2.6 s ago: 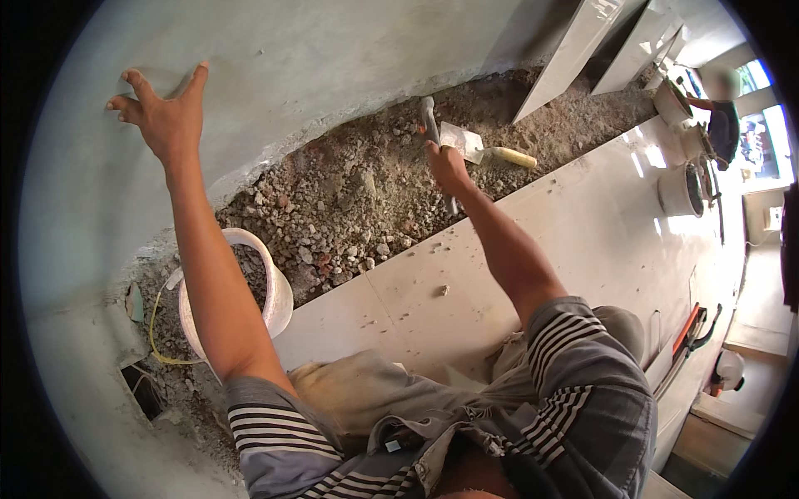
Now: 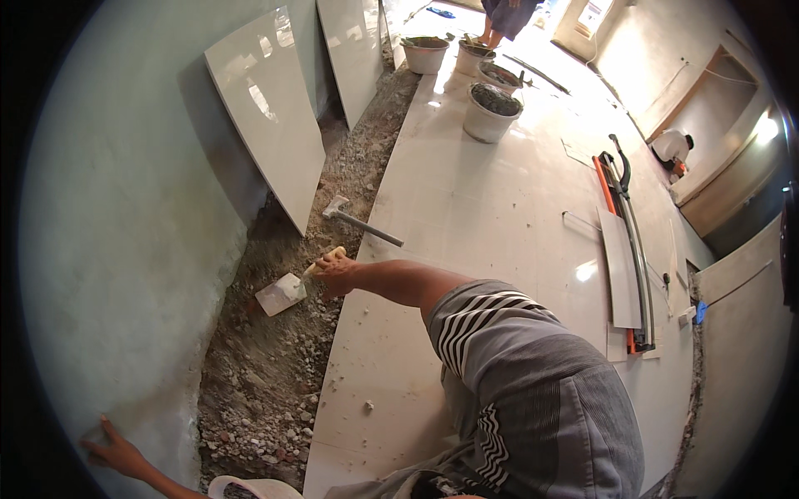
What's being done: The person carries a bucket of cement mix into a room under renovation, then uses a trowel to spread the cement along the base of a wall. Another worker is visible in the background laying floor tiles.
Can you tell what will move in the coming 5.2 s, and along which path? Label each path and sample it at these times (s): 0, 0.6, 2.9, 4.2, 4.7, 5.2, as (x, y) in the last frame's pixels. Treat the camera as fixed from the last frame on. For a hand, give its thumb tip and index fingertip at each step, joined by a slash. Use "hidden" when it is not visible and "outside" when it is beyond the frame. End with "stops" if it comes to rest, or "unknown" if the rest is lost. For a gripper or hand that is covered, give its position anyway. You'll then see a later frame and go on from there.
trowel with pale yellow handle: (293, 286) (289, 284) (556, 357) hidden (480, 351) (365, 334)
right hand: (325, 297)/(316, 275) (325, 276)/(322, 266) (548, 391)/(555, 383) (495, 413)/(501, 405) (484, 394)/(486, 383) (404, 380)/(405, 368)

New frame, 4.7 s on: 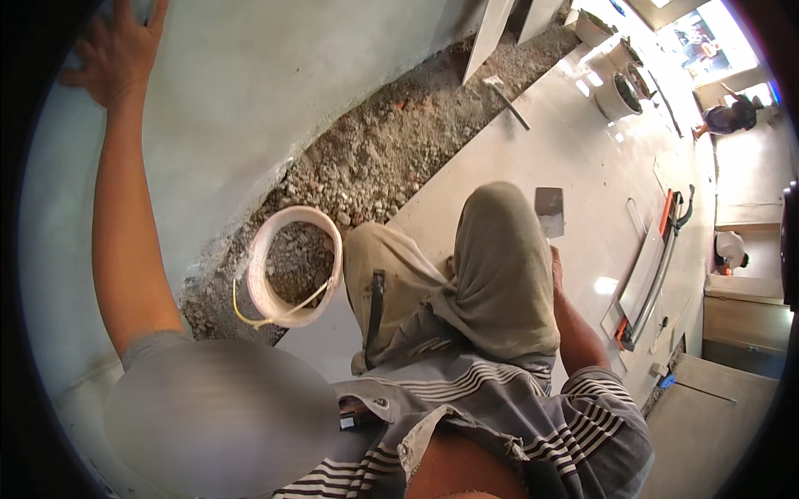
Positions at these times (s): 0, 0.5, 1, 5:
trowel with pale yellow handle: (549, 220) (484, 162) (436, 104) (416, 102)
right hand: (535, 253)/(537, 250) (491, 208)/(492, 204) (436, 127)/(437, 122) (403, 124)/(410, 121)

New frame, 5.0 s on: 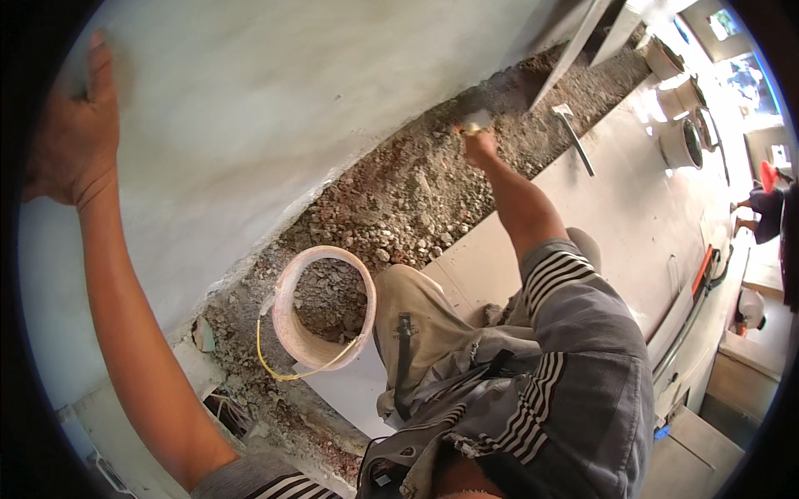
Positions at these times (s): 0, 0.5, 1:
trowel with pale yellow handle: (476, 124) (456, 158) (466, 164)
right hand: (458, 147)/(466, 143) (452, 180)/(457, 184) (479, 195)/(484, 181)

